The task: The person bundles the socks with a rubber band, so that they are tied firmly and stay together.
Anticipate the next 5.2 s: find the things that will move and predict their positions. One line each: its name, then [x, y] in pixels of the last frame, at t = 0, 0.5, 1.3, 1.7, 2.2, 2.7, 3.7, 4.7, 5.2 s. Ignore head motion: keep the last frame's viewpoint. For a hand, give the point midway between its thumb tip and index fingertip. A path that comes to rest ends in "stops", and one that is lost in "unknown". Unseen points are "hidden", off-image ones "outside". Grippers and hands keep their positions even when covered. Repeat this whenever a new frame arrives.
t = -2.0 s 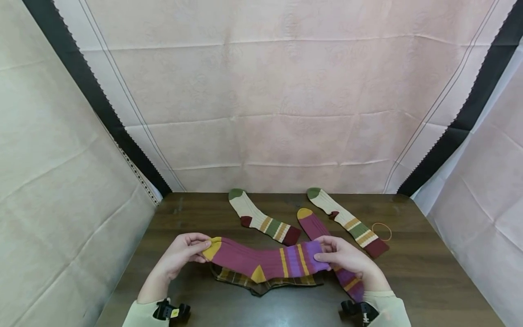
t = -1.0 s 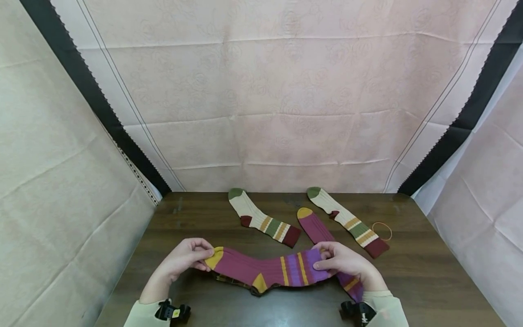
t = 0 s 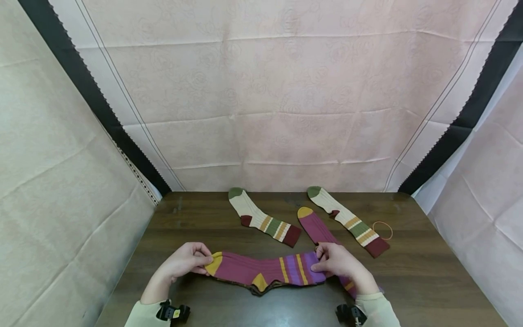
purple sock with yellow stripes: [324, 236] [324, 236] [324, 236] [324, 236] [324, 236] [324, 236] [324, 236] [324, 236] [330, 252]
left hand: [211, 259] [212, 257] [212, 260] [211, 260] [212, 252] [229, 234] [292, 237] [307, 240] [307, 234]
right hand: [313, 264] [312, 264] [311, 264] [311, 264] [312, 262] [327, 253] [363, 264] [365, 276] [366, 282]

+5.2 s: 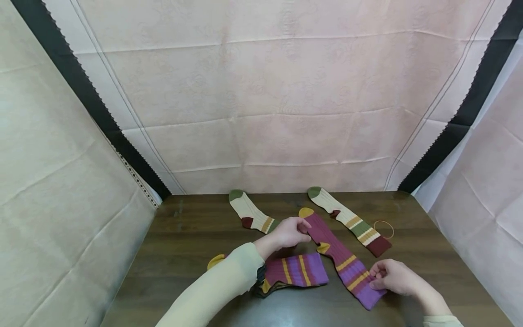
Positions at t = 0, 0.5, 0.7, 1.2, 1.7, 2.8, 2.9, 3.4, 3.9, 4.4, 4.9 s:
purple sock with yellow stripes: [337, 252] [339, 249] [342, 249] [347, 248] [351, 248] [350, 249] [348, 248] [348, 248] [350, 249] [346, 247] [335, 247]
left hand: [309, 235] [309, 229] [305, 223] [301, 216] [305, 217] [304, 217] [304, 217] [304, 217] [303, 215] [297, 216] [283, 221]
right hand: [369, 281] [375, 273] [377, 273] [383, 274] [388, 274] [386, 272] [385, 270] [385, 265] [386, 255] [385, 246] [379, 238]

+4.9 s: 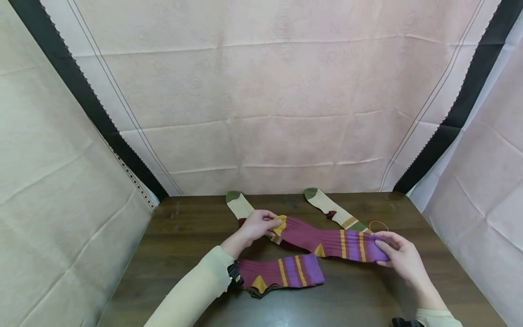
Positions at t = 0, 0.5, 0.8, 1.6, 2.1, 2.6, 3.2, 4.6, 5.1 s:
purple sock with yellow stripes: [327, 243] [319, 239] [313, 235] [289, 241] [276, 251] [269, 259] [266, 268] stops
left hand: [280, 221] [273, 220] [262, 220] [235, 230] [222, 235] [216, 241] [213, 248] [213, 258] [215, 258]
right hand: [373, 238] [365, 232] [361, 228] [336, 229] [325, 237] [317, 244] [314, 250] [308, 261] [308, 261]

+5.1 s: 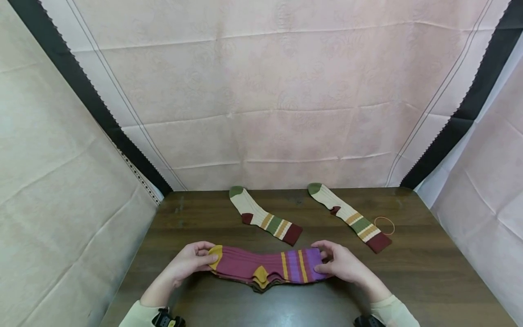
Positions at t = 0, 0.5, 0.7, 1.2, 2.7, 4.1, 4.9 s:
left hand: [217, 253] [215, 252] [216, 255] [214, 258] [212, 257] [227, 228] [235, 231]
right hand: [311, 258] [313, 259] [312, 259] [312, 258] [314, 259] [294, 228] [292, 232]

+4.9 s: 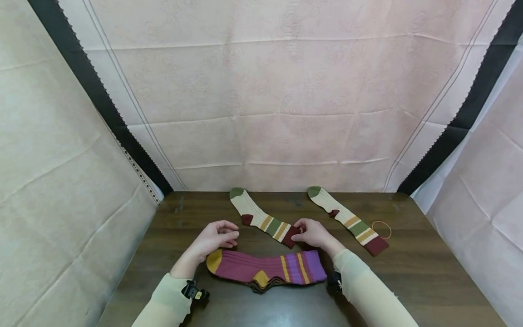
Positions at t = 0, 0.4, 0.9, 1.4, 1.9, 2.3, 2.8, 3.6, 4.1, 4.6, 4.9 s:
cream striped sock with green toe: [261, 220] [263, 220] [269, 223] [277, 224] [277, 225] [277, 231] stops
left hand: [236, 231] [239, 230] [249, 223] [257, 220] [253, 220] [252, 225] [238, 216] [233, 221] stops
right hand: [291, 233] [294, 233] [303, 233] [315, 230] stops

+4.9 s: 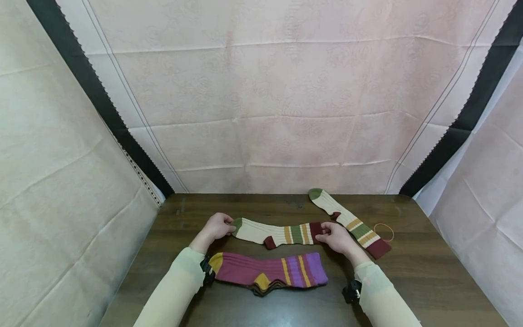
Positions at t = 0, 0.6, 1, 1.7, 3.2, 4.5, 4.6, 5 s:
cream striped sock with green toe: [275, 235] [275, 234] [276, 234] [272, 237] [268, 266] stops
left hand: [233, 226] [233, 223] [231, 221] [224, 222] [218, 251] [215, 261] stops
right hand: [317, 232] [317, 232] [318, 230] [317, 227] [316, 248] [313, 265] stops

